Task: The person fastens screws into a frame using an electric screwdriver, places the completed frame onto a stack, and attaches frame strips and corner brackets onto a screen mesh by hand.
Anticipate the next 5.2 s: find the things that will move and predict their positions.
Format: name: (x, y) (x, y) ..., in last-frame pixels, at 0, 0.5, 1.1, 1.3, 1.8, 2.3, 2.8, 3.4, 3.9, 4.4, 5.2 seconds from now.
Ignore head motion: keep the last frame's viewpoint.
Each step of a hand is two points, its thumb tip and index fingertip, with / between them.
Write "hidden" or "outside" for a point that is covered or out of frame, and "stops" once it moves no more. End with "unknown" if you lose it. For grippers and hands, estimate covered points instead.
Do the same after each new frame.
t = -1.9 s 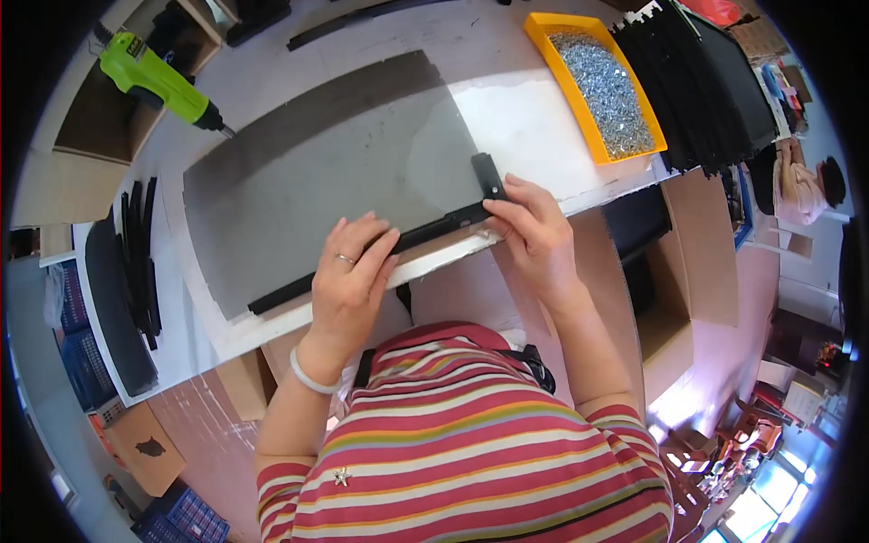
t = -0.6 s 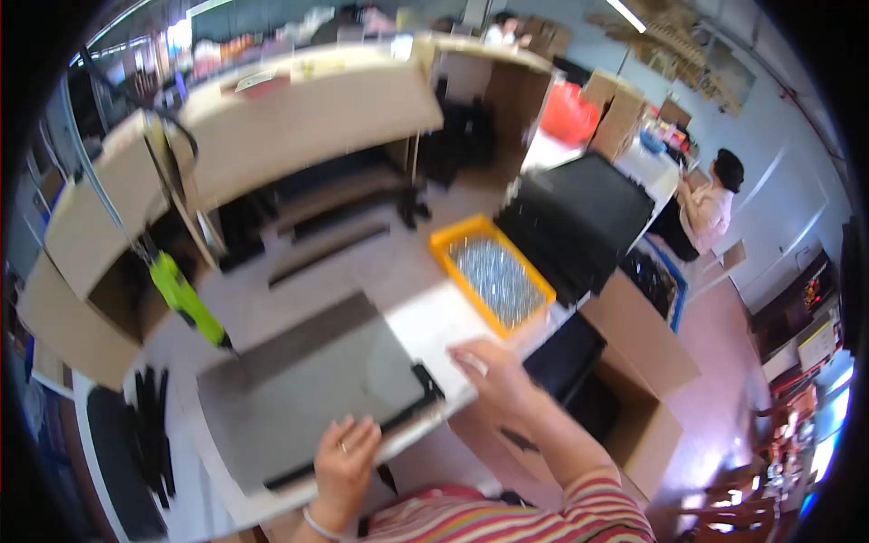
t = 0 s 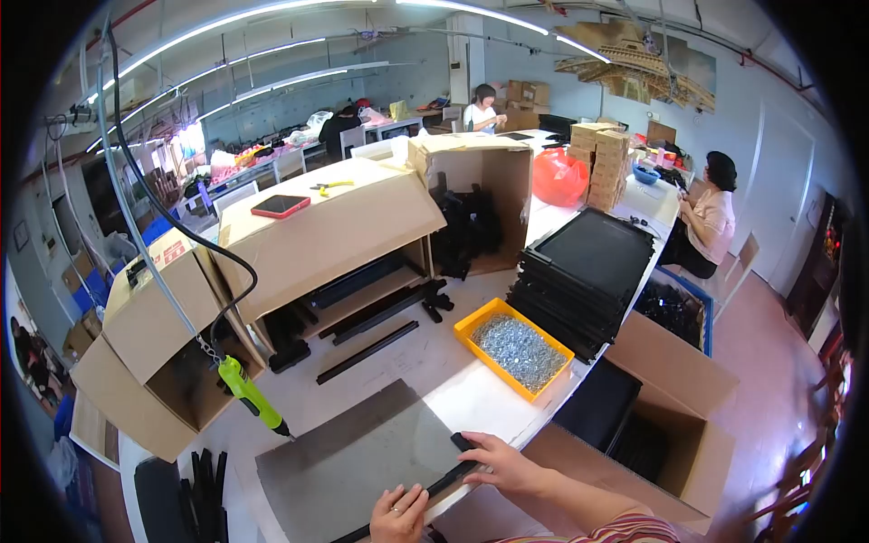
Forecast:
right hand: (465, 482)/(460, 456) (465, 454)/(466, 430) (595, 436)/(639, 321) (777, 492)/(808, 261) (808, 441)/(820, 325) (722, 371)/(707, 312) (465, 477)/(452, 444) (465, 475)/(460, 450) (461, 479)/(455, 449) (464, 473)/(469, 438) (468, 458)/(472, 442)

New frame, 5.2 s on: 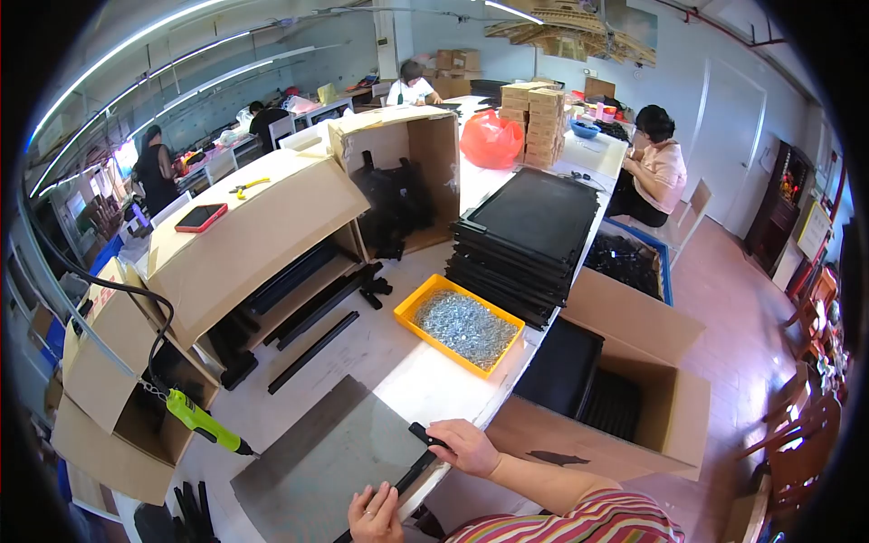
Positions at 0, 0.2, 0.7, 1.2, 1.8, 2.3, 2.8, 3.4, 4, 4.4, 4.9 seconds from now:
right hand: (430, 449)/(430, 432) (431, 448)/(430, 432) (431, 448)/(430, 433) (433, 444)/(431, 433) (429, 446)/(427, 428) (431, 442)/(429, 428) (431, 441)/(429, 430) (433, 442)/(428, 430) (431, 467)/(423, 449) (430, 467)/(425, 458) (441, 451)/(430, 424)

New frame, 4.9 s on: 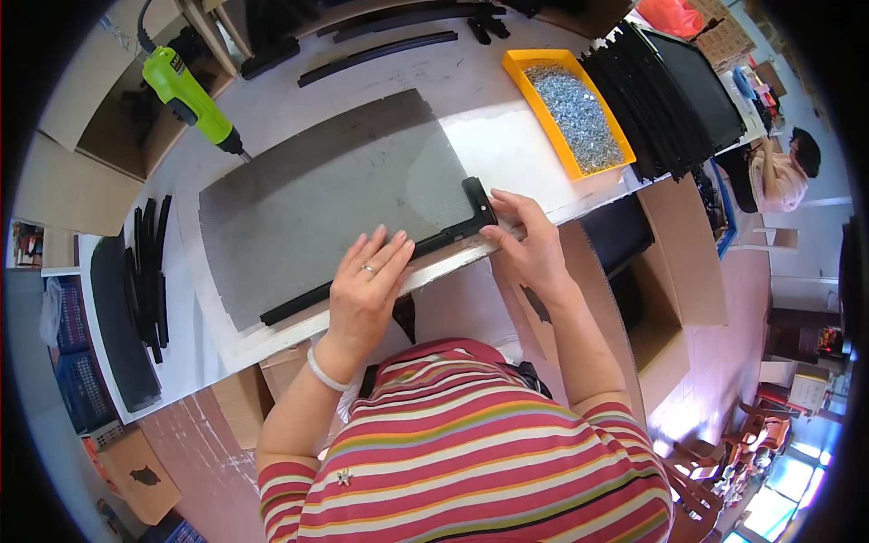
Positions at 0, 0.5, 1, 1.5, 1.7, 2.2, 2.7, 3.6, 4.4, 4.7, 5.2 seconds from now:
right hand: (488, 231)/(495, 191) (482, 240)/(484, 221) (477, 246)/(479, 223) (450, 260)/(441, 245) (452, 257)/(443, 243) (452, 257)/(441, 240) (479, 228)/(476, 206) (501, 241)/(496, 221) (585, 135)/(587, 128) (593, 129)/(592, 123) (596, 124)/(596, 119)

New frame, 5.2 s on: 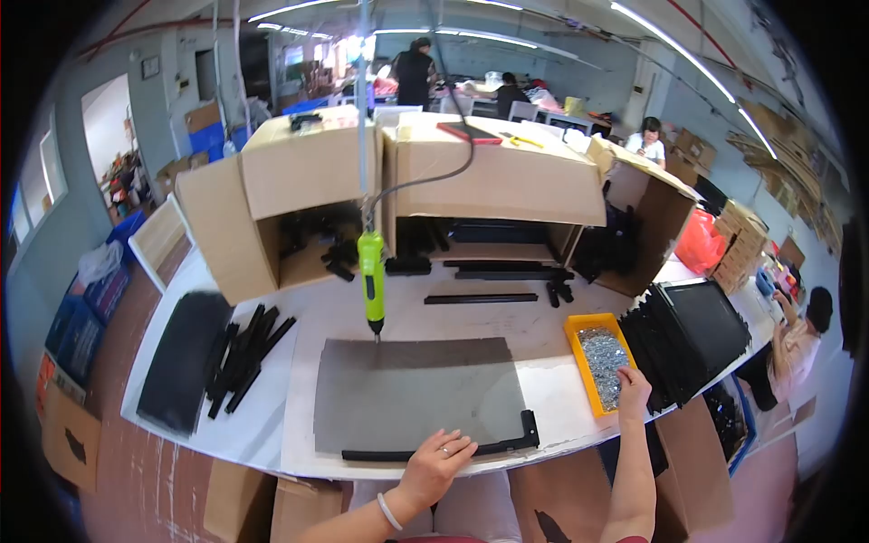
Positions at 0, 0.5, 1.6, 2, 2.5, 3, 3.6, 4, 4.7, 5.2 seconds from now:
handful of small silver screws: (622, 373) (472, 380) (439, 401) stops
right hand: (621, 372)/(622, 368) (477, 385)/(474, 381) (571, 380)/(571, 370) (460, 392)/(459, 387) (474, 402)/(473, 396) (523, 451)/(530, 428) (523, 450)/(537, 432) (522, 451)/(541, 425) (568, 425)/(571, 402) (574, 418)/(567, 412)

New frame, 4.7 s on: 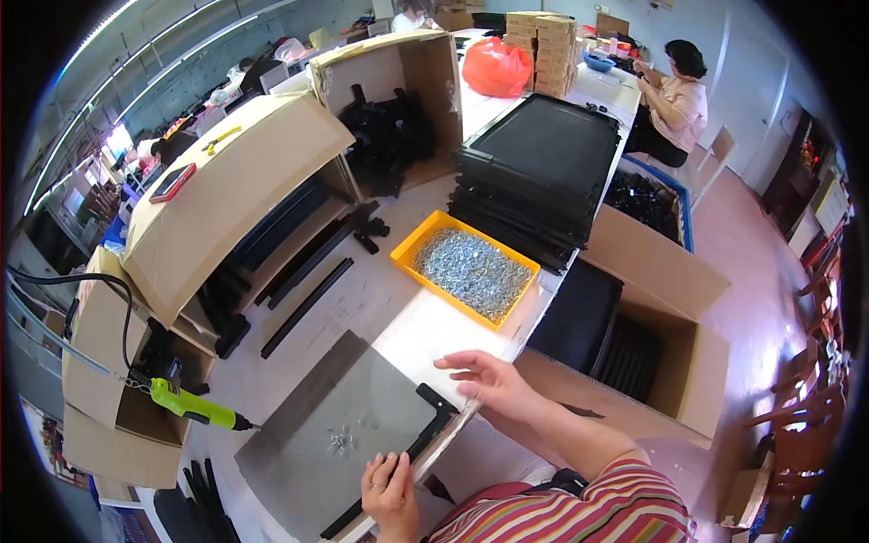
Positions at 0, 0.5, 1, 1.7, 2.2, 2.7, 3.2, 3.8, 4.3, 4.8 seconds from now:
right hand: (456, 388)/(445, 356) (461, 370)/(450, 365) (506, 326)/(411, 327) (588, 341)/(428, 384) (479, 364)/(403, 383) (468, 346)/(421, 354) (460, 351)/(418, 357) (370, 403)/(360, 393) (368, 427)/(367, 422) (402, 470)/(400, 462)

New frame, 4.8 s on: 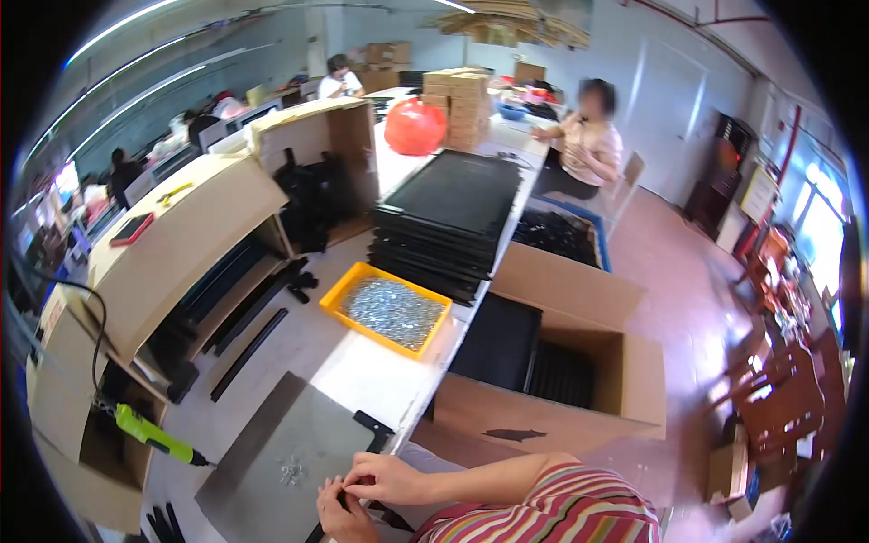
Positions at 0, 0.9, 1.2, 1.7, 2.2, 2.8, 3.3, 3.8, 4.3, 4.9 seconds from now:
right hand: (351, 488)/(348, 481) (380, 411)/(375, 400) (382, 411)/(377, 400) (380, 407)/(374, 394) (381, 424)/(368, 413) (358, 340)/(355, 344) (418, 273)/(425, 252) unknown

